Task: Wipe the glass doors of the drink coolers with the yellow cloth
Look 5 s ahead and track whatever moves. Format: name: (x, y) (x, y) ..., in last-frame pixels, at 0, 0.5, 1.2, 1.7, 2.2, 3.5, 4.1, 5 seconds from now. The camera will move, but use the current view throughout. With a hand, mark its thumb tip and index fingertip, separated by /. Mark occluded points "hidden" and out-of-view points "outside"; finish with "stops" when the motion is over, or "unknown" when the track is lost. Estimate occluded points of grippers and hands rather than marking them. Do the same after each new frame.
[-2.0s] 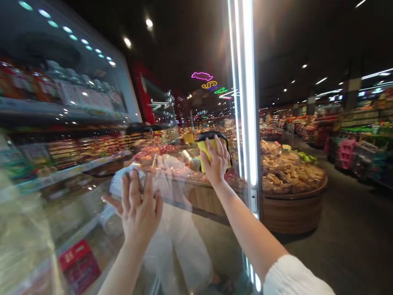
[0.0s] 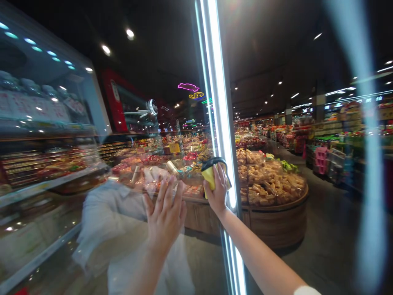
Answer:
yellow cloth with black trim: (214, 174) (207, 153) (208, 133) (205, 130) (194, 140) (103, 182) (45, 177) outside
left hand: (183, 200)/(183, 181) (183, 184)/(181, 164) (169, 182)/(159, 160) (155, 187)/(139, 167) (127, 194)/(101, 174) (2, 249)/outside outside unknown
right hand: (206, 176)/(213, 160) (202, 154)/(206, 138) (199, 135)/(202, 119) (196, 130)/(199, 115) (183, 141)/(184, 125) (73, 206)/(51, 194) outside unknown

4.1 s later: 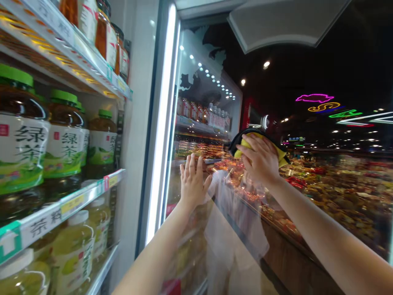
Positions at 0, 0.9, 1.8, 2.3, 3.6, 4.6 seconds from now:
yellow cloth with black trim: (258, 148) (206, 153) (190, 145) (210, 139) (322, 148) outside
left hand: (210, 175)/(202, 157) (194, 185)/(184, 168) (186, 183)/(176, 166) (197, 175)/(189, 158) (261, 152)/(263, 131) (313, 151)/(328, 129)
right hand: (240, 153)/(232, 147) (193, 159)/(184, 152) (177, 146)/(171, 138) (196, 141)/(191, 130) (307, 139)/(309, 122) (383, 140)/outside

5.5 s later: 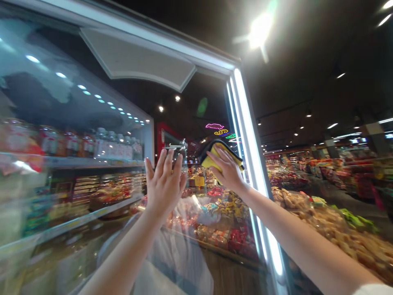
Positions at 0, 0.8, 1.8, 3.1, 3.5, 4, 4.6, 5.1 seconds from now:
yellow cloth with black trim: (220, 158) (194, 149) (124, 158) (229, 164) (240, 157) (235, 132) (226, 144) (220, 139)
left hand: (184, 174)/(184, 156) (144, 175)/(149, 158) (50, 209)/(51, 180) unknown
right hand: (212, 161)/(207, 149) (182, 152)/(181, 139) (106, 169)/(95, 155) (216, 162)/(216, 148) (231, 161)/(230, 148) (228, 130)/(230, 120) (219, 144)/(217, 132) (213, 140)/(208, 128)

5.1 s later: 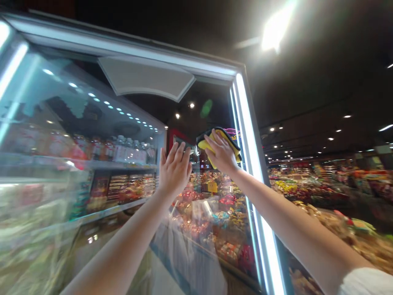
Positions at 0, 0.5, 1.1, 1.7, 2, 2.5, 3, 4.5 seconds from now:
yellow cloth with black trim: (218, 147) (203, 142) (165, 157) (150, 163) (121, 145) (95, 144) (58, 149) (47, 138)
left hand: (190, 162)/(191, 149) (164, 161)/(164, 145) (126, 173)/(129, 155) (93, 178)/(100, 160) (70, 179)/(75, 160) (34, 192)/(38, 170) (10, 209)/(13, 186) (5, 193)/(4, 169)
right hand: (209, 147)/(206, 136) (193, 144)/(192, 132) (157, 158)/(152, 147) (135, 165)/(129, 158) (107, 148)/(104, 138) (76, 149)/(72, 139) (36, 156)/(33, 146) (21, 140)/(23, 132)

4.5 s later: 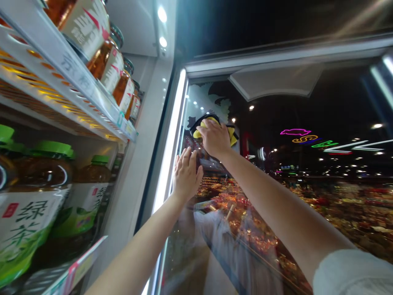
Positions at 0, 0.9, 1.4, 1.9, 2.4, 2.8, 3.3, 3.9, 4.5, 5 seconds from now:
yellow cloth with black trim: (212, 130) (255, 126) (286, 128) (329, 128) (375, 127) outside outside (353, 102) (308, 114) (265, 114)
left hand: (200, 166)/(197, 151) (230, 158)/(228, 143) (251, 152)/(248, 138) (288, 149)/(287, 133) (324, 148)/(321, 132) (336, 142)/(331, 127) (335, 136)/(325, 121) (302, 127)/(298, 117) (272, 134)/(272, 122) (246, 140)/(243, 128)
right hand: (205, 132)/(199, 127) (248, 124)/(241, 116) (276, 126)/(270, 116) (320, 126)/(309, 115) (364, 125)/(350, 113) (392, 116)/(382, 103) (387, 101)/(374, 93) (338, 98)/(329, 92) (295, 114)/(286, 107) (255, 115)/(250, 107)

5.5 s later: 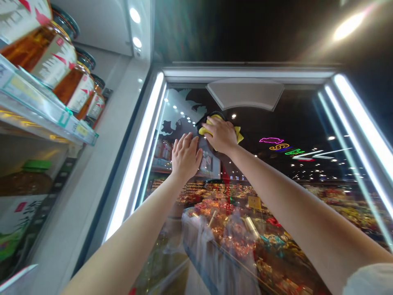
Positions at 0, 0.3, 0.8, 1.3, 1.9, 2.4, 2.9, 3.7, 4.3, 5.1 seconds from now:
yellow cloth with black trim: (220, 129) (215, 124) (190, 128) (174, 131) (218, 136) (302, 135) (366, 168) (368, 151) outside outside
glass cooler door: (236, 221) (236, 221) (236, 221) (236, 221) (236, 221) (236, 221) (245, 214) (238, 211) (237, 214) (239, 251)
left hand: (200, 149)/(199, 137) (185, 156)/(184, 144) (173, 167)/(173, 154) (165, 178)/(165, 165) (203, 171)/(200, 155) (272, 164)/(269, 148) (333, 182)/(335, 165) (363, 196)/(360, 173) (383, 206)/(382, 182) outside
right hand: (208, 131)/(205, 124) (200, 125)/(198, 118) (179, 130)/(176, 125) (161, 133)/(157, 129) (206, 138)/(200, 131) (290, 133)/(282, 123) (352, 163)/(343, 148) (358, 154)/(334, 148) outside/(381, 161) outside

